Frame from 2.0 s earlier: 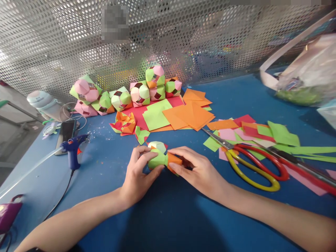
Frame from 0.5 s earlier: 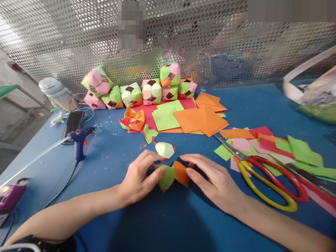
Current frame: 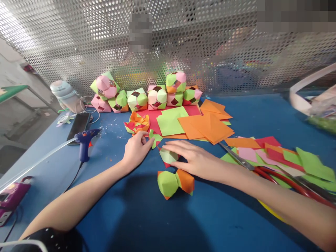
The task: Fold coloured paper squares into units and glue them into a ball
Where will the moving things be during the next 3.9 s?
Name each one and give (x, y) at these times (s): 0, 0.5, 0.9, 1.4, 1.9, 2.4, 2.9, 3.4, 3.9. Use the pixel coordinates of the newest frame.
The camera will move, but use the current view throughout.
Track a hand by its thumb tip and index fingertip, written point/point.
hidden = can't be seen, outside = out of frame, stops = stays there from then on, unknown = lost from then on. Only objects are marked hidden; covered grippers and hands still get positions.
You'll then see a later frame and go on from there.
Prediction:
pale green folded paper unit with red tips: (169, 156) (178, 147) (173, 157) (172, 157) (171, 157) (170, 156) (170, 155) (174, 152) (176, 148)
red folded paper unit with green tips: (155, 139) (155, 142) (155, 146) (157, 150) (154, 144) (155, 144) (156, 145) (157, 142) (160, 146)
left hand: (153, 139)/(149, 137) (148, 144)/(149, 140) (155, 152)/(156, 139) (161, 158)/(162, 142) (155, 153)/(154, 135) (157, 154)/(156, 136) (158, 156)/(156, 139) (153, 146)/(157, 138) (154, 145)/(157, 140)
right hand: (173, 160)/(162, 149) (180, 155)/(175, 141) (179, 164)/(170, 150) (181, 166)/(170, 154) (182, 165)/(171, 160) (179, 164)/(168, 156) (180, 164)/(167, 153) (180, 160)/(171, 143) (181, 152)/(175, 143)

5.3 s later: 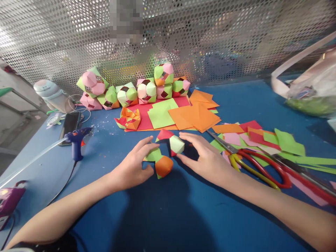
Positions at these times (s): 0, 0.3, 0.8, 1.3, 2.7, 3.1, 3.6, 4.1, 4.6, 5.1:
bright green folded paper unit with orange tips: (153, 155) (157, 152) (150, 149) (150, 148) (150, 148) (150, 151) (153, 152) (154, 152) stops
orange folded paper unit with green tips: (164, 167) (164, 166) (157, 162) (157, 160) (151, 172) (153, 175) (155, 177) (156, 177) (158, 178) (158, 175)
pale green folded paper unit with red tips: (176, 145) (174, 147) (176, 147) (178, 148) (192, 162) (191, 162) (188, 167) (188, 166) (187, 161) (185, 161)
red folded paper unit with green tips: (165, 134) (165, 134) (165, 139) (168, 139) (188, 143) (187, 144) (184, 146) (183, 145) stops
left hand: (150, 165)/(161, 148) (169, 178)/(163, 150) (156, 171)/(164, 154) (160, 168)/(157, 147) (149, 184)/(154, 158) (150, 189)/(154, 163) (151, 191)/(157, 162) (153, 193)/(159, 163) (153, 195)/(160, 161) (155, 191)/(162, 160)
right hand: (180, 152)/(178, 136) (181, 155)/(169, 132) (176, 156)/(160, 136) (179, 156)/(164, 134) (191, 166)/(190, 140) (190, 165)/(191, 143) (187, 171)/(185, 143) (185, 175)/(179, 140) (183, 169)/(182, 138) (182, 168)/(179, 139)

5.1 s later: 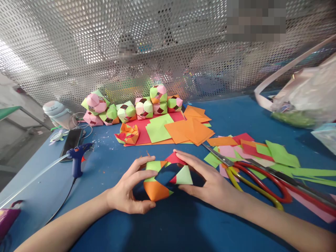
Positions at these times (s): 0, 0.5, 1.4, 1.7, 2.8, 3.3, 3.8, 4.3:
orange folded paper unit with green tips: (156, 191) (156, 183) (158, 176) (157, 176) (152, 175) (149, 174) stops
pale green folded paper unit with red tips: (183, 176) (181, 178) (179, 176) (179, 176) (175, 177) (172, 178) stops
red folded paper unit with green tips: (175, 159) (171, 159) (169, 160) (169, 160) (164, 161) stops
left hand: (154, 208)/(160, 175) (154, 196)/(159, 167) (154, 183)/(157, 162) (155, 184)/(157, 163) (158, 174)/(158, 163) (155, 173)/(156, 166) stops
right hand: (181, 184)/(176, 154) (181, 188)/(172, 156) (181, 179)/(171, 157) (180, 178)/(171, 157) (175, 191)/(167, 160) (176, 191)/(168, 164) stops

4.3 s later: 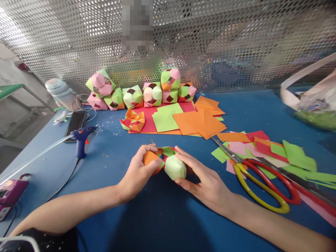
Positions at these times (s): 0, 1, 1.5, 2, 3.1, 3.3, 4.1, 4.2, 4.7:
orange folded paper unit with green tips: (152, 160) (151, 160) (151, 161) (151, 160) (155, 170) (156, 169) (158, 172) (158, 171) (154, 169)
pale green folded paper unit with red tips: (175, 168) (174, 169) (174, 170) (177, 168) (174, 172) (174, 173) (174, 175) (174, 175) (175, 172)
red folded paper unit with green tips: (169, 151) (169, 151) (168, 154) (170, 153) (168, 154) (166, 155) (164, 156) (165, 157) (170, 160)
left hand: (161, 159)/(159, 153) (162, 162)/(159, 156) (163, 164)/(160, 157) (163, 164)/(161, 156) (154, 154)/(160, 146) (155, 154)/(161, 147) (161, 161)/(162, 150) (163, 163)/(163, 150) (166, 174)/(165, 153)
right hand: (178, 180)/(175, 156) (178, 180)/(173, 158) (177, 178)/(173, 157) (181, 178)/(177, 155) (178, 180)/(174, 158) (179, 181)/(172, 159) (178, 181)/(169, 161) (179, 181)/(169, 161) (177, 181)/(173, 158)

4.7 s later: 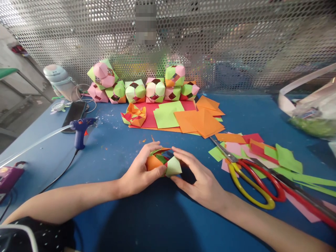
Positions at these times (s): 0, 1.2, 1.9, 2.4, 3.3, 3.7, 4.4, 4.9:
bright green folded paper unit with orange tips: (158, 151) (157, 148) (155, 144) (155, 142) (150, 139) (150, 138) (149, 139) (154, 141)
orange folded paper unit with green tips: (154, 163) (150, 162) (146, 154) (144, 150) (141, 153) (145, 156) (141, 150) (142, 148)
pale green folded paper unit with red tips: (173, 167) (168, 166) (163, 156) (158, 155) (155, 154) (156, 154) (155, 156) (155, 161)
red folded paper unit with green tips: (169, 155) (175, 160) (170, 167) (169, 167) (180, 156) (179, 158) (179, 156) (174, 159)
left hand: (166, 168)/(166, 148) (161, 163)/(165, 146) (157, 160)/(159, 142) (153, 157)/(157, 142) (154, 159)/(149, 135) (158, 166)/(156, 141) (154, 164)/(159, 147) (151, 165)/(161, 155)
right hand: (174, 176)/(173, 154) (174, 181)/(173, 153) (178, 168)/(174, 148) (174, 160)/(169, 157) (192, 157)/(190, 161) (177, 167)/(179, 148) (181, 160)/(176, 148) (174, 165)/(172, 149)

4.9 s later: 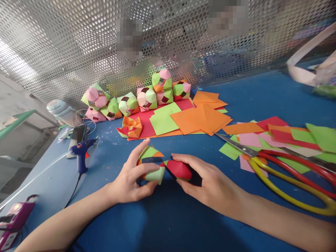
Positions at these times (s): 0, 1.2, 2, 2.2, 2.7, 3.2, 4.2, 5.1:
orange folded paper unit with green tips: (140, 163) hidden (137, 160) (137, 162) (141, 169) (144, 177) stops
pale green folded paper unit with red tips: (155, 175) (150, 172) (153, 172) (154, 173) (155, 174) (157, 178) (157, 180) (157, 183)
red folded paper unit with green tips: (178, 169) (170, 160) (169, 159) (169, 159) (169, 160) (171, 161) stops
left hand: (154, 181)/(160, 167) (157, 178)/(154, 156) (143, 160)/(148, 152) (144, 160)/(149, 151) (158, 178)/(155, 155) (165, 201)/(161, 161) (161, 193)/(166, 169) (157, 196)/(166, 174)
right hand: (180, 176)/(173, 158) (171, 168)/(165, 148) (169, 166)/(166, 146) (169, 166)/(166, 146) (171, 168)/(165, 146) (174, 170)/(165, 144) (174, 177)/(165, 148) (178, 172)/(165, 148)

